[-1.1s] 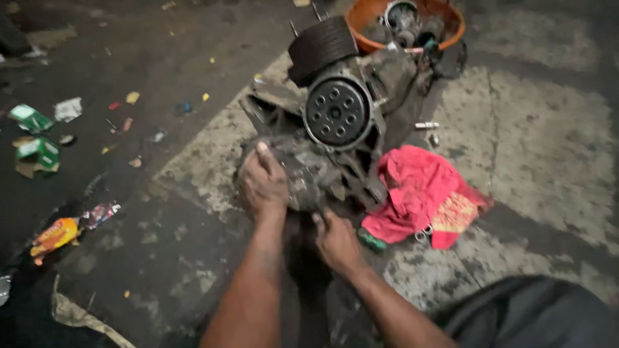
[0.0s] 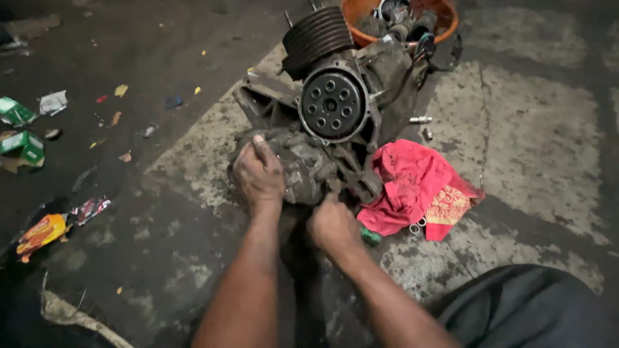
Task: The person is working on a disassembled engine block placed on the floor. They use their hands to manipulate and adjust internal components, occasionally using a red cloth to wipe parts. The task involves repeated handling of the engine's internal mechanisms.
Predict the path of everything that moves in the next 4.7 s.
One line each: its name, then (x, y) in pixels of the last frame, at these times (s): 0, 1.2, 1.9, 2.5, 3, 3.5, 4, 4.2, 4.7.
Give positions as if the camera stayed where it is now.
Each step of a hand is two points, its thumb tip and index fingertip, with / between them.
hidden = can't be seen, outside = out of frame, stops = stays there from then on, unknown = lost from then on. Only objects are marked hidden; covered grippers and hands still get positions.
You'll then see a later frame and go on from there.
grey metal engine block: (329, 124) (318, 122) (320, 126) (319, 124) (323, 128) (322, 128) (323, 125) (319, 125) (325, 109)
left hand: (258, 136)/(265, 147) (260, 138)/(263, 160) (263, 142)/(262, 156) (263, 139)/(264, 155) (266, 141)/(266, 158) (264, 142)/(265, 158) (263, 142)/(264, 161) (274, 146)/(266, 164) (303, 107)/(291, 119)
right hand: (323, 211)/(335, 203) (322, 218)/(325, 220) (343, 204)/(350, 196) (346, 209)/(344, 197) (336, 212)/(338, 208) (311, 221)/(314, 220) (323, 212)/(328, 210) (352, 205)/(358, 196) (372, 54)/(381, 58)

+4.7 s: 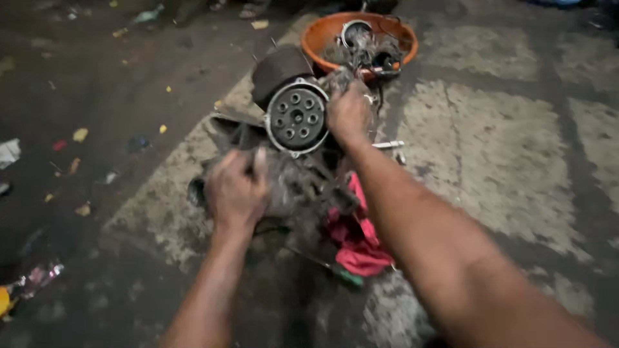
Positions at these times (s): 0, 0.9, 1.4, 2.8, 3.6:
red cloth with gold print: (364, 237) (364, 237) (402, 254) (319, 301) (327, 318)
left hand: (264, 153)/(253, 165) (323, 101)/(309, 90) (300, 252)/(295, 238) (334, 342)/(325, 320) (274, 216)/(294, 214)
right hand: (335, 86)/(346, 89) (411, 178)/(421, 174) (402, 236)/(401, 230) (303, 185)/(298, 175) (291, 221)/(300, 186)

